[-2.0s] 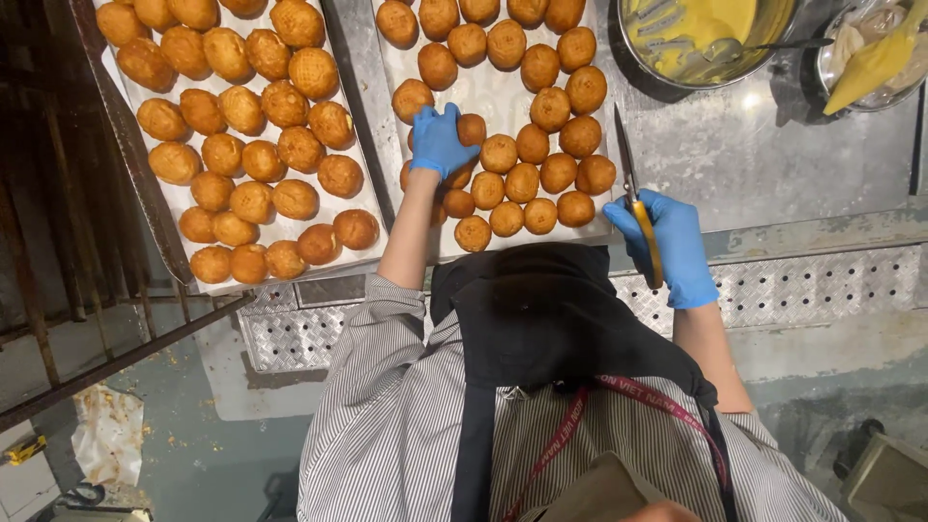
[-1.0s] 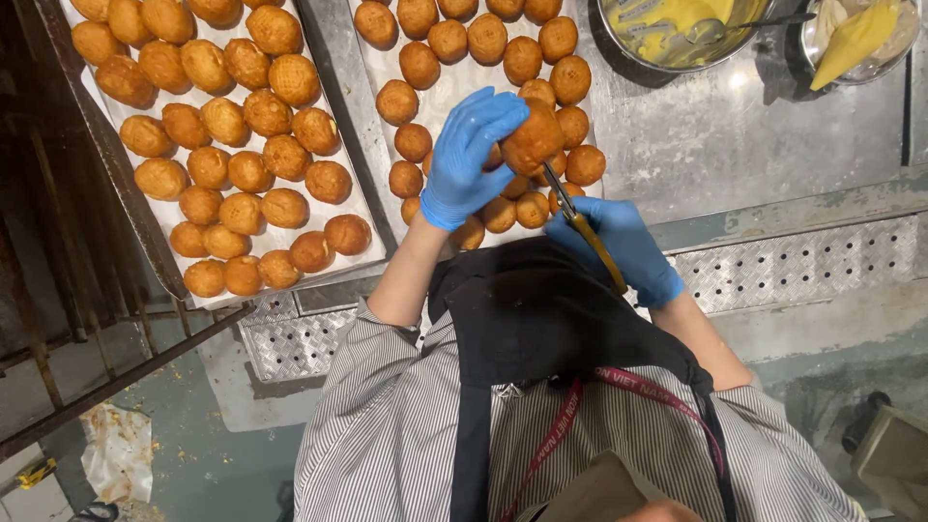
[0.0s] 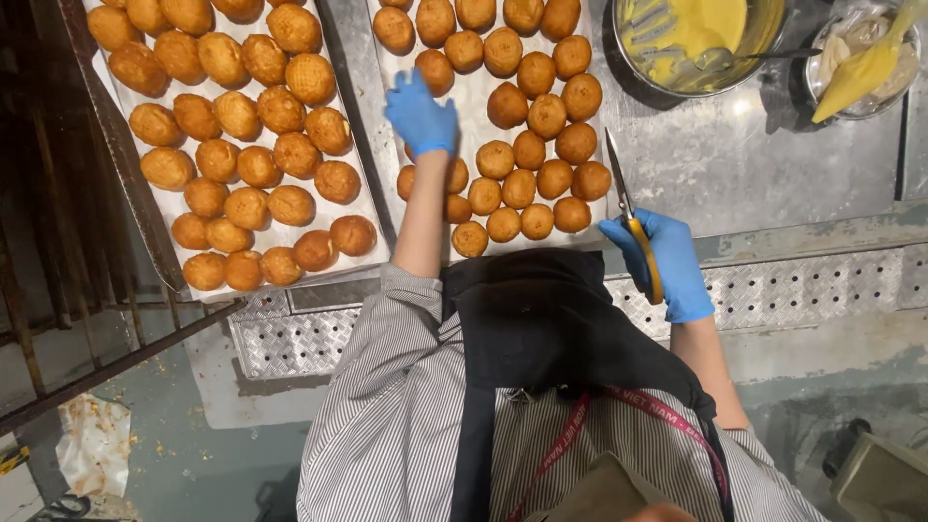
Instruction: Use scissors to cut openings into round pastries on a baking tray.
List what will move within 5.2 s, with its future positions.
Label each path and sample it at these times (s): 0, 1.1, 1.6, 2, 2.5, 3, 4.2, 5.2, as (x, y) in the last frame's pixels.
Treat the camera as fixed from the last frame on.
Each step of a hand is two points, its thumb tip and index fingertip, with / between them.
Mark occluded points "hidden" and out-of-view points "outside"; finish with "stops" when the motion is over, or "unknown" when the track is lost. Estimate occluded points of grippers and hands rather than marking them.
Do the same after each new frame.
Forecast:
yellow-handled scissors: (632, 222) (615, 225) (574, 239) stops
oval golden pastry: hidden (458, 104) (509, 137) (514, 145) (529, 154) (545, 166) (476, 94) (476, 94)
round golden pastry: (428, 147) (428, 147) (428, 147) (428, 147) (428, 147) (428, 147) (511, 123) (541, 162)
left hand: (447, 99)/(415, 68) (484, 118)/(455, 78) (508, 158)/(518, 124) (509, 160)/(512, 125) (530, 151)/(527, 124) (547, 173)/(559, 162) (525, 162)/(497, 94) (527, 159)/(543, 150)
right hand: (604, 228)/(613, 240) (594, 233)/(602, 241) (561, 263)/(559, 254) (558, 263)/(558, 255) (557, 257)/(560, 258) (559, 247)/(574, 251) (563, 265)/(555, 249) (558, 255)/(558, 255)

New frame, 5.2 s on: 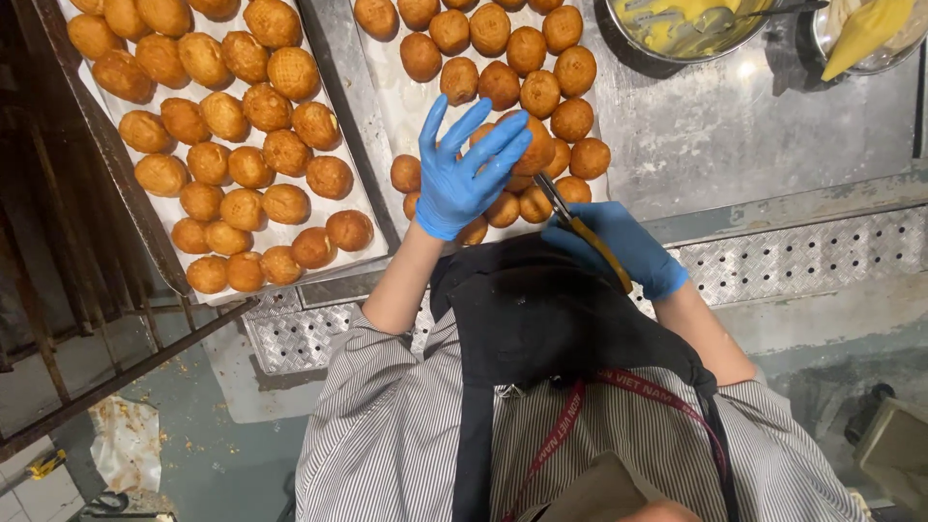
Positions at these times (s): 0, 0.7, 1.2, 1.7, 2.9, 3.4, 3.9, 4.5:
yellow-handled scissors: (570, 220) (591, 206) (592, 216) (580, 234) (579, 214) (599, 208) (597, 212) (573, 230)
round golden pastry: (526, 145) (409, 97) stops
round golden pastry: (406, 174) (406, 174) (424, 138) (482, 118) (507, 135) (407, 130) stops
round golden pastry: (440, 161) (440, 161) (440, 161) (440, 161) (440, 161) (440, 161) (447, 158) (485, 117)
left hand: (515, 142)/(529, 132) (424, 115)/(381, 71) (446, 153)/(419, 116) (512, 145)/(476, 79) (500, 132)/(503, 104) (409, 142)/(395, 105) (451, 170)/(439, 147) (498, 146)/(463, 83)
right hand: (553, 240)/(553, 239) (571, 215)/(583, 226) (562, 223)/(572, 245) (573, 261)/(555, 253) (567, 233)/(584, 233) (578, 221)/(583, 220) (569, 225)/(593, 245) (564, 254)/(554, 248)

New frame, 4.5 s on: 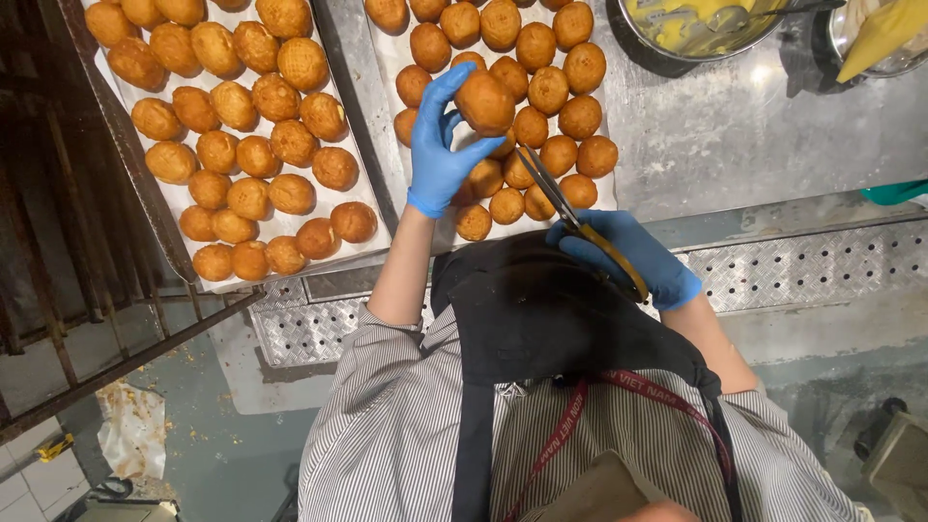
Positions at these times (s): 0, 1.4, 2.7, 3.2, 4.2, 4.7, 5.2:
yellow-handled scissors: (576, 225) (587, 209) (606, 219) (605, 217) (611, 210) (658, 203) (643, 226)
round golden pastry: (484, 103) (538, 137) hidden (457, 124) stops
round golden pastry: hidden hidden (513, 95) (552, 135) (531, 122) hidden hidden
round golden pastry: (531, 126) (531, 126) (531, 126) (531, 126) (531, 126) (531, 126) (571, 101)
left hand: (502, 139)/(468, 74) (543, 157)/(526, 110) (528, 126)/(506, 67) (570, 158)/(553, 111) (528, 141)/(536, 97) (530, 133)/(522, 95) (580, 137)/(565, 70)
right hand: (565, 249)/(556, 243) (559, 220)/(584, 243) (599, 236)/(582, 234) (580, 236)/(593, 249) (612, 212)/(619, 226) (631, 215)/(640, 222) (630, 240)/(615, 247)

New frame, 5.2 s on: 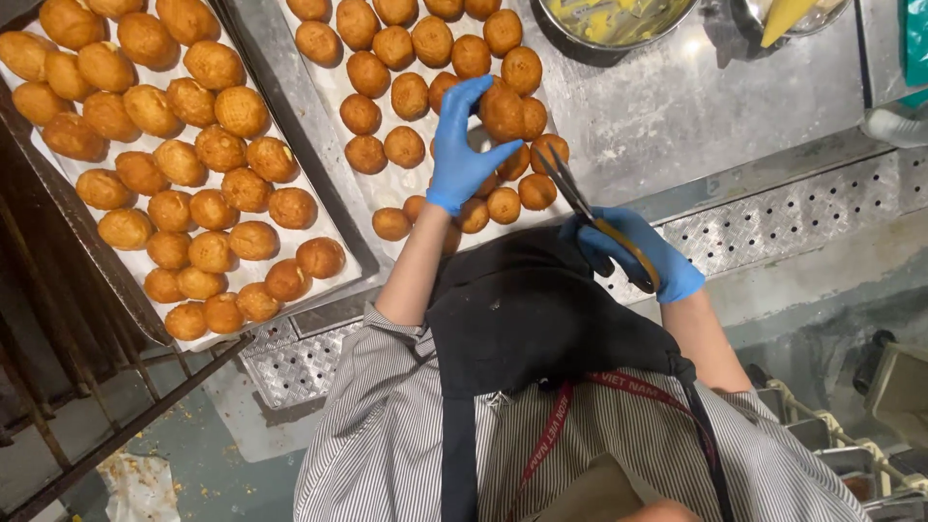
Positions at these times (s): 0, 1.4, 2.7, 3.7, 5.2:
yellow-handled scissors: (592, 220) (580, 219) (612, 196) (538, 242) (536, 218)
round golden pastry: (502, 110) (526, 146) (476, 142) stops
round golden pastry: (390, 223) (390, 223) (394, 219) (419, 158) hidden
left hand: (519, 142)/(490, 82) (519, 160)/(532, 134) (394, 233)/(385, 214) (453, 180)/(402, 123) (397, 215)/(384, 170)
right hand: (581, 236)/(569, 244) (564, 232)/(576, 239) (597, 214)/(606, 217) (524, 268)/(527, 262) (524, 238)/(536, 226)

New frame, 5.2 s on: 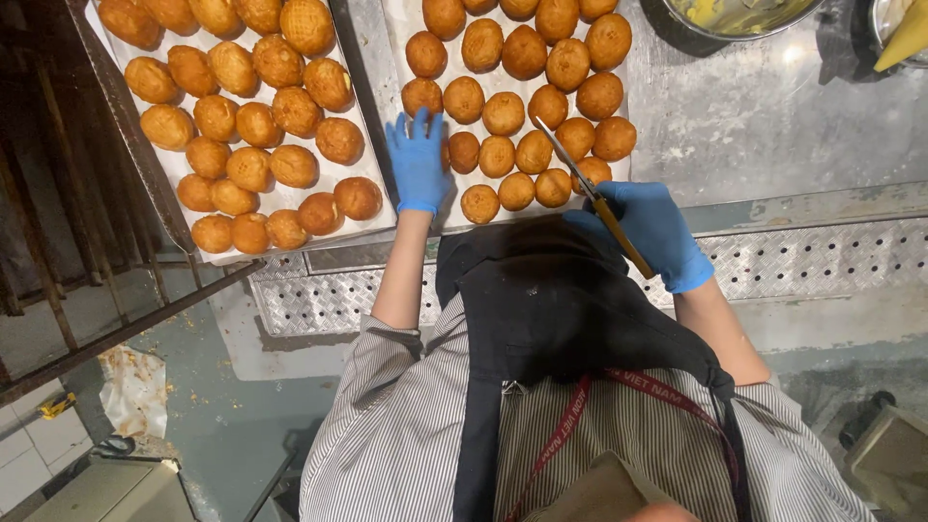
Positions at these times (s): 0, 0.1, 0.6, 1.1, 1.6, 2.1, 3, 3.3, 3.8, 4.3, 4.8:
yellow-handled scissors: (597, 202) (594, 199) (590, 217) (591, 208) (589, 204) (608, 200) (617, 213) (595, 221) (599, 216) (596, 218) (619, 194)
small dark golden pastry: (463, 151) (463, 151) (501, 97) (529, 114) (545, 131) (470, 140) hidden hidden hidden hidden (464, 123)
oval golden pastry: (496, 155) (496, 155) (496, 155) (496, 155) (496, 155) (496, 155) (507, 112) (514, 88) (534, 123) (554, 146) (493, 160)
left hand: (442, 169)/(440, 119) (453, 166)/(462, 128) (506, 128)/(490, 69) (524, 137)/(530, 101) (531, 139)/(549, 122) (460, 161)/(468, 125) (514, 145)/(503, 88) (528, 119)/(498, 54) (525, 152)/(523, 103) (543, 142)/(560, 141) (490, 180)/(493, 142)
right hand: (580, 219)/(595, 209) (572, 215)/(594, 206) (576, 241)/(567, 229) (565, 227)/(575, 222) (564, 222)/(568, 209) (587, 213)/(601, 211) (596, 231)/(588, 225) (576, 245)/(570, 233) (573, 236)/(589, 236) (571, 234)/(579, 227) (622, 193)/(631, 215)

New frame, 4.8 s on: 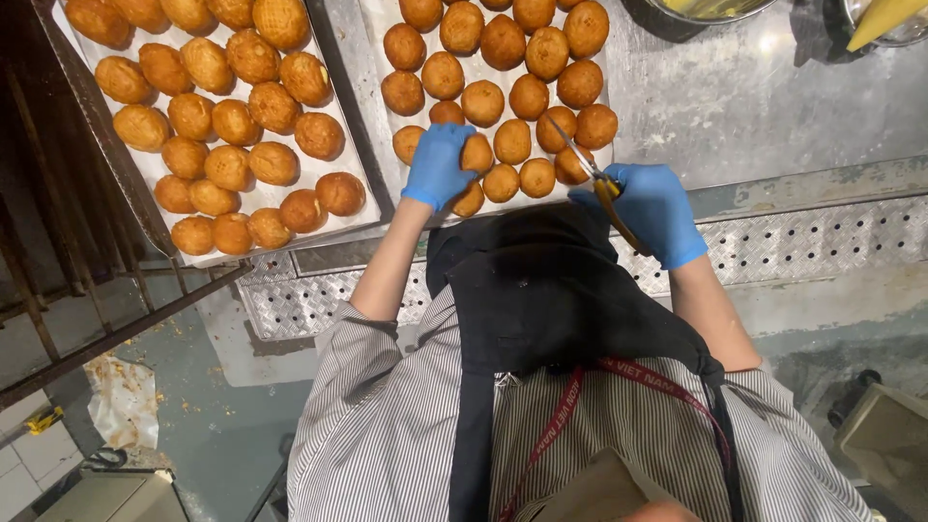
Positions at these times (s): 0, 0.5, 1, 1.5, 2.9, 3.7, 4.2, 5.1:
yellow-handled scissors: (600, 181) (608, 178) (532, 221) (536, 214) (616, 184) (558, 219) (551, 206) (636, 191)
round golden pastry: (465, 199) (466, 194) (404, 130) (455, 146) (435, 186) stops
round golden pastry: (500, 183) (500, 183) (500, 183) (500, 183) (503, 187) (488, 123) (498, 132) (485, 193)
left hand: (473, 173)/(475, 134) (472, 215)/(462, 178) (449, 155)/(384, 101) (466, 164)/(456, 133) (497, 185)/(513, 178) (500, 153)/(478, 102) (487, 146)/(502, 128) (469, 202)/(486, 181)
right hand: (602, 180)/(612, 201) (585, 198)/(603, 199) (518, 246)/(511, 234) (511, 239)/(526, 235) (582, 196)/(600, 214) (536, 240)/(528, 220) (527, 221)/(540, 218) (636, 206)/(625, 198)

